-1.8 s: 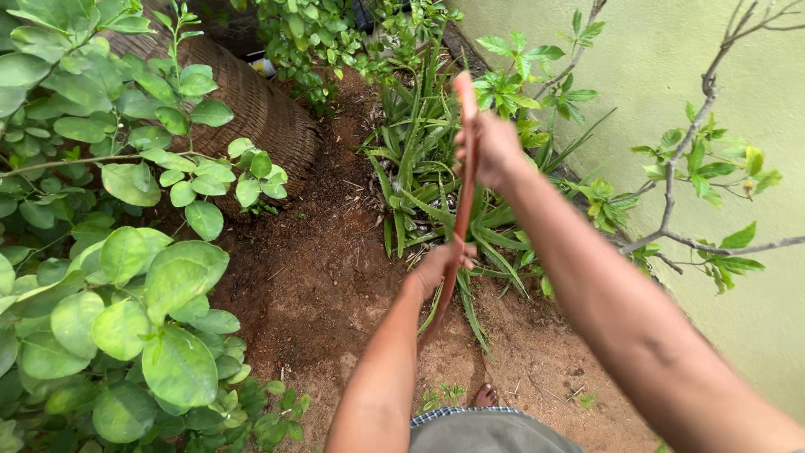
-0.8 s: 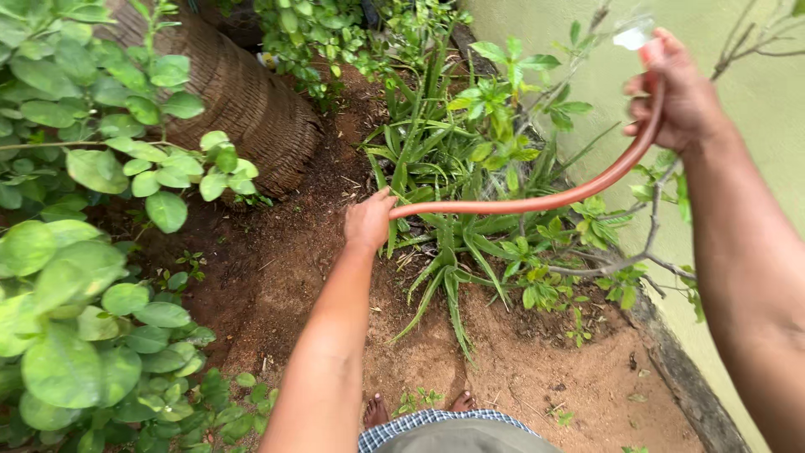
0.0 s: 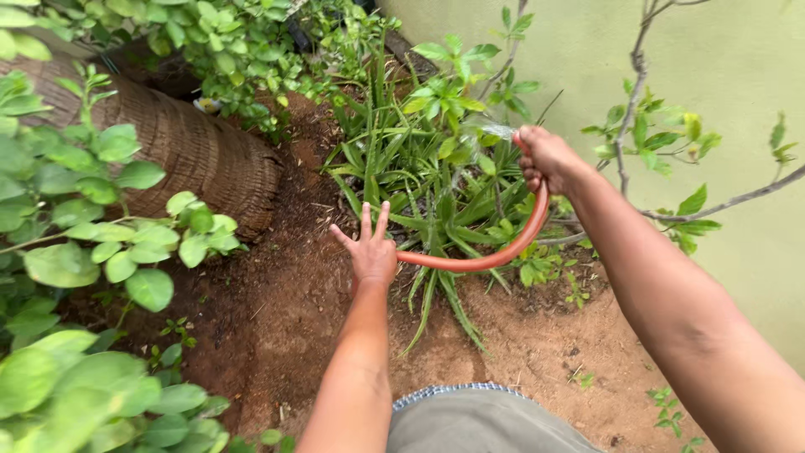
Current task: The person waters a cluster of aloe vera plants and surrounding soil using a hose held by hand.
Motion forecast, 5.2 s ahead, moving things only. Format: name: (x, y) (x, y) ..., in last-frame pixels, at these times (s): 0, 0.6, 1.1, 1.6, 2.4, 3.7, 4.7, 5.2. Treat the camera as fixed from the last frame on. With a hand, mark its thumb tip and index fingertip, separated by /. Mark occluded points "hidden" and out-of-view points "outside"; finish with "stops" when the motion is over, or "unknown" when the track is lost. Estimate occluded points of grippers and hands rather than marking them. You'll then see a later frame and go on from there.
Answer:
orange garden hose: (491, 262) (476, 301) (481, 301) (476, 299) (474, 298) (469, 305) stops
left hand: (379, 257)/(382, 255) (388, 267)/(397, 217) (403, 272)/(395, 219) (394, 273)/(396, 225) (400, 275)/(393, 230) (396, 272)/(381, 229) stops
right hand: (523, 130)/(516, 140) (506, 176)/(505, 190) (502, 175)/(502, 190) (499, 179)/(498, 190) (504, 175)/(494, 186) (492, 184)/(484, 192) stops

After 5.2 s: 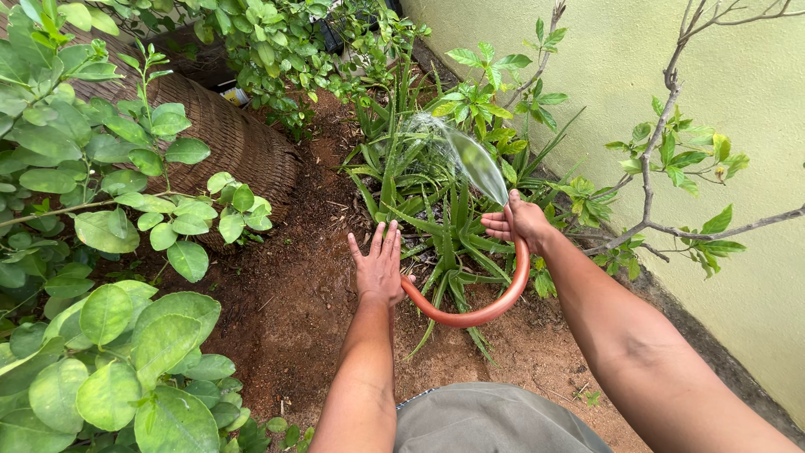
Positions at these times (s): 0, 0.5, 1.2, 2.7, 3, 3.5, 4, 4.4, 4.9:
orange garden hose: (483, 316) (483, 318) (485, 317) (487, 315) (484, 315) (481, 313) (482, 317) (485, 326) (493, 331)
left hand: (415, 274)/(396, 230) (414, 274)/(395, 230) (414, 274)/(396, 230) (411, 283)/(402, 238) (409, 285)/(400, 240) (404, 285)/(394, 242) (402, 286)/(394, 244) (405, 287)/(397, 246) (414, 288)/(410, 244)
right hand: (516, 191)/(502, 202) (516, 190)/(498, 202) (521, 191)/(507, 204) (508, 179)/(506, 190) (501, 177)/(497, 190) (495, 172)/(493, 182) (503, 183)/(499, 193) (513, 203)/(511, 214) (545, 217)/(538, 234)

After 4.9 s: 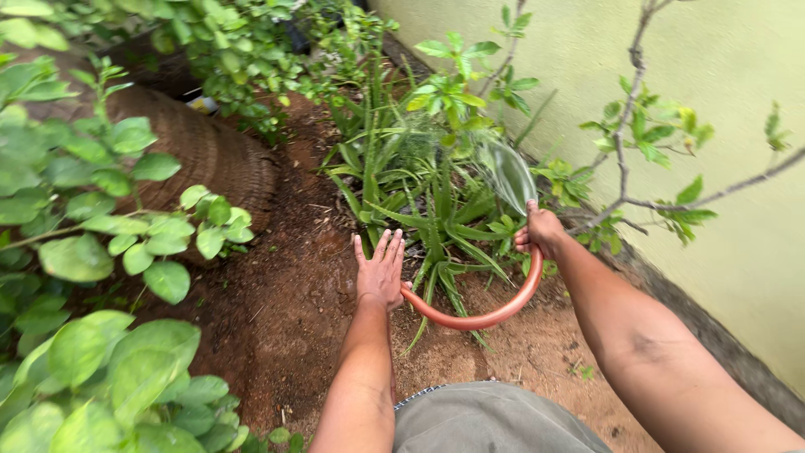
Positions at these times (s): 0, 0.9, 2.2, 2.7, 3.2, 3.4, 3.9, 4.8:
orange garden hose: (491, 318) (498, 358) (534, 375) (537, 376) (541, 381) (540, 383) (538, 386) (526, 379)
left hand: (408, 283)/(401, 239) (427, 300)/(425, 259) (456, 319)/(455, 273) (458, 321)/(458, 276) (461, 324)/(460, 280) (460, 325)/(460, 280) (457, 328)/(457, 283) (441, 328)/(436, 283)
right hand: (531, 201)/(526, 218) (559, 239)/(552, 252) (591, 251)/(591, 265) (599, 253)/(602, 262) (608, 256)/(600, 274) (608, 258)/(602, 277) (600, 262)/(597, 276) (575, 260)/(575, 278)

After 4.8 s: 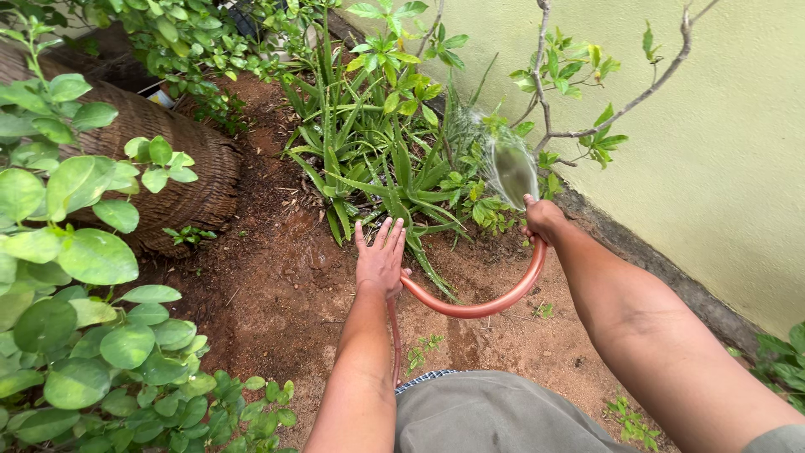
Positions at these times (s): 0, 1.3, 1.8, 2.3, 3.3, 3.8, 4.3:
orange garden hose: (493, 307) (481, 310) (477, 315) (487, 307) (488, 305) (486, 307) (469, 305)
left hand: (410, 270)/(402, 229) (395, 275)/(384, 237) (393, 275)/(382, 239) (400, 272)/(389, 236) (399, 271)/(389, 235) (398, 273)/(387, 238) (379, 279)/(367, 245)
right hand: (527, 196)/(531, 215) (507, 200)/(512, 218) (500, 204)/(505, 220) (516, 189)/(519, 213) (520, 188)/(523, 212) (511, 190)/(516, 209) (467, 181)/(475, 199)

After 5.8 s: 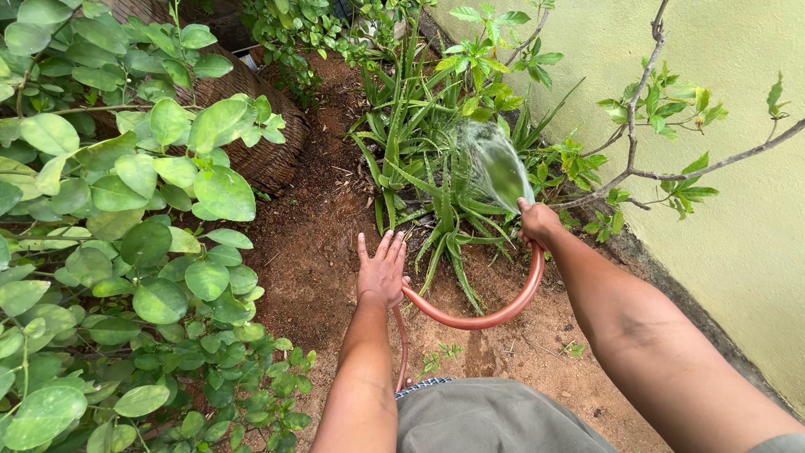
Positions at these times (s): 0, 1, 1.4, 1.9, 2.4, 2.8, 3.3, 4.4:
orange garden hose: (493, 320) (493, 319) (492, 318) (492, 316) (496, 315) (511, 304) (521, 298) (500, 298)
right hand: (520, 200)/(522, 223) (518, 199)/(520, 220) (518, 201)/(521, 222) (515, 197)/(517, 219) (522, 193)/(524, 213) (535, 179)/(539, 197) (538, 168)/(543, 191) (505, 163)/(510, 179)

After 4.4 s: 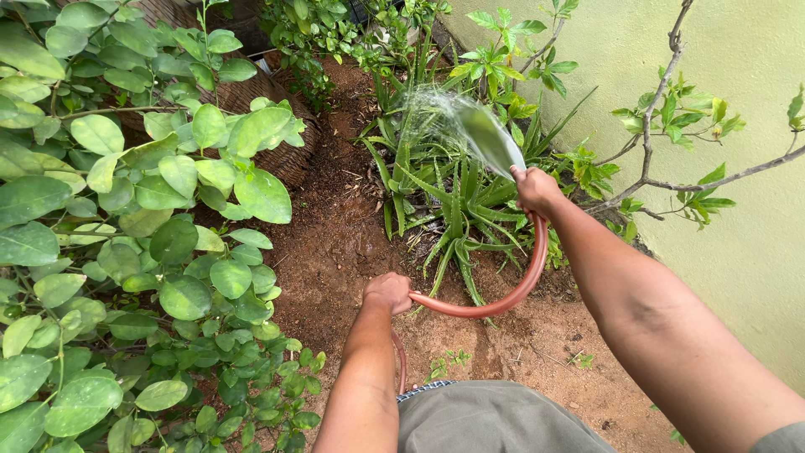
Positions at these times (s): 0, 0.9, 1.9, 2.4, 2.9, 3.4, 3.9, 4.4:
orange garden hose: (506, 303) (498, 328) (515, 324) (517, 328) (514, 339) (507, 368) (501, 382) (543, 403)
left hand: (396, 299)/(398, 301) (396, 303)/(395, 308) (404, 302)/(403, 304) (405, 302)/(406, 304) (406, 306)/(404, 308) (411, 309)/(409, 311) (412, 305)/(412, 305) (461, 311)/(455, 304)
right hand: (514, 169)/(518, 185) (505, 205)/(514, 230) (546, 200)/(549, 224) (548, 205)/(550, 230) (545, 224)/(549, 245) (540, 257)/(547, 289) (561, 278)/(561, 303) (663, 323)/(646, 352)

